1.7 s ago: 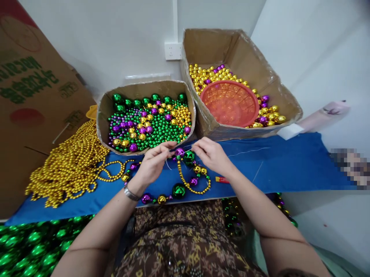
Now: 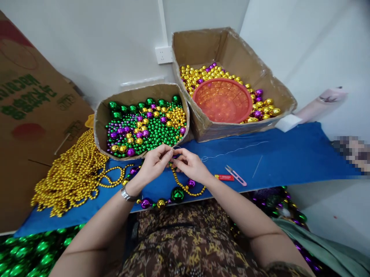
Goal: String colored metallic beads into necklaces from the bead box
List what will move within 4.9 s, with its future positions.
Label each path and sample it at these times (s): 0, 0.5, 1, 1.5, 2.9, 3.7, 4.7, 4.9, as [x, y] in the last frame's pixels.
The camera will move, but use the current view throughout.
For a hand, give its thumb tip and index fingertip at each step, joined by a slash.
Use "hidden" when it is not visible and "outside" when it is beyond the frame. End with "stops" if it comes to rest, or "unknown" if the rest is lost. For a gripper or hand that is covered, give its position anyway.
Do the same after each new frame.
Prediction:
green, purple and gold bead necklace: [171, 186] [170, 187] [170, 187] [170, 188] [171, 189] [177, 190] stops
pink thread snips: [236, 175] [236, 175] [236, 175] [236, 175] [236, 175] hidden [233, 163] [220, 165]
left hand: [175, 152]/[174, 156] [170, 150]/[171, 155] [173, 150]/[174, 155] [177, 151]/[178, 157] [165, 147]/[165, 150] [196, 164]/[199, 151] [196, 169]/[199, 153] [194, 167]/[199, 151]
right hand: [173, 160]/[170, 155] [175, 157]/[175, 159] [179, 156]/[178, 158] [187, 157]/[184, 157] [202, 146]/[202, 152] [202, 129]/[199, 138] [232, 168]/[227, 160] [217, 164]/[208, 159]

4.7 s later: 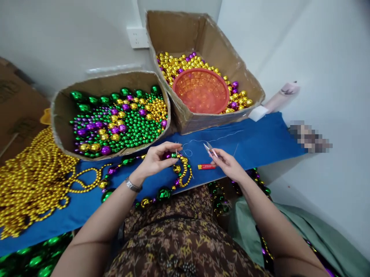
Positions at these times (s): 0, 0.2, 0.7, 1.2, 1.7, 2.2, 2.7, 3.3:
pink thread snips: [213, 152] [200, 156] [185, 152] [210, 154] [217, 157] stops
red and yellow lighter: [206, 166] [206, 166] [206, 166] [206, 166] [193, 153] [177, 144] [175, 146] [184, 151]
left hand: [177, 162]/[180, 146] [176, 160]/[180, 144] [176, 160]/[179, 144] [172, 157]/[172, 138] [172, 156]/[172, 136] [172, 156]/[172, 135] [171, 155]/[171, 135] [172, 152]/[170, 141]
right hand: [212, 157]/[207, 150] [198, 155]/[189, 151] [189, 153]/[182, 152] [205, 163]/[203, 156] [194, 156]/[189, 153] [177, 142]/[182, 149] [175, 142]/[180, 149] [178, 153]/[180, 148]

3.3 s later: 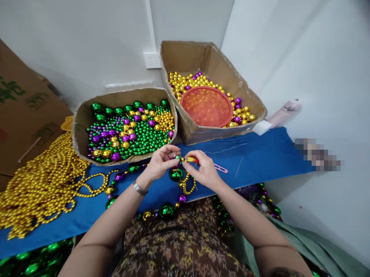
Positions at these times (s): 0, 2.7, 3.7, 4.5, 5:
green, purple and gold bead necklace: [163, 195] [229, 149] [237, 195] [250, 197] hidden
red and yellow lighter: [193, 160] [211, 177] stops
right hand: [185, 163]/[186, 158] [300, 148]/[249, 119] [260, 182]/[256, 178] [287, 198]/[287, 192] unknown

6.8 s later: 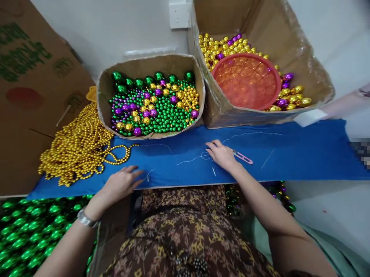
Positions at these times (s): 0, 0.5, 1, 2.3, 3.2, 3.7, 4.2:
strand of small gold beads: [119, 154] [119, 154] [126, 160] [122, 167] [123, 161] [124, 164] [125, 164]
long white thread: [223, 141] [216, 147] stops
left hand: [144, 178]/[146, 172] [170, 152]/[174, 153] [178, 150]/[177, 153] [177, 157]/[176, 161] [172, 156]/[172, 160] [173, 158]/[173, 162] [170, 157]/[173, 159]
right hand: [206, 150]/[205, 146] [191, 160]/[187, 159] [189, 152]/[188, 154] [180, 157]/[178, 158] [177, 161]/[176, 160] [176, 154]/[173, 150] [174, 156]/[173, 156]

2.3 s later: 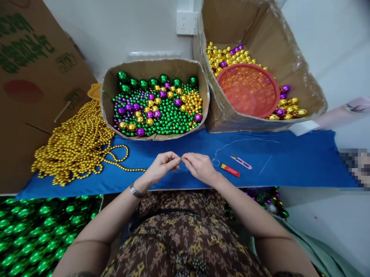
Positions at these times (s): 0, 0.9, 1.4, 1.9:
left hand: [182, 159]/[179, 163] [176, 157]/[175, 162] [177, 160]/[176, 164] [174, 158]/[176, 161]
right hand: [184, 159]/[181, 160] [181, 163]/[179, 163] [181, 156]/[177, 152] [178, 158]/[176, 158]

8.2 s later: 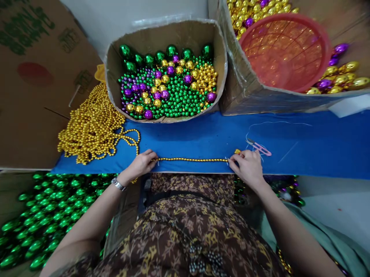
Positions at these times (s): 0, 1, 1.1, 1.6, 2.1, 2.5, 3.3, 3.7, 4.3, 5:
pink thread snips: [259, 148] [259, 148] [259, 147] [258, 142] [262, 146] [263, 146] [265, 147] [304, 132] [308, 135] [308, 136]
red and yellow lighter: [239, 153] [239, 153] [239, 153] [239, 153] [239, 153] [242, 148] [251, 143] stops
strand of small gold beads: [193, 160] [227, 131] [225, 130] [312, 132] stops
long white thread: [250, 128] [189, 134] [192, 131] [205, 134] [216, 122] [208, 127] [213, 132] stops
left hand: [156, 160]/[158, 161] [163, 139]/[159, 142] [158, 136]/[156, 138] [152, 133]/[150, 134] [146, 116]/[141, 116] [149, 121]/[145, 121] [165, 129]/[162, 129] [166, 130]/[162, 131] [165, 131]/[161, 132] [166, 133]/[163, 133]
right hand: [230, 159]/[232, 160] [209, 131]/[206, 132] [226, 128]/[226, 127] [258, 141]/[257, 139] [265, 154]/[259, 144] [240, 137]/[239, 139] [262, 150]/[265, 146] [304, 121]/[298, 121] [297, 139]/[292, 135] [292, 138]/[291, 136]

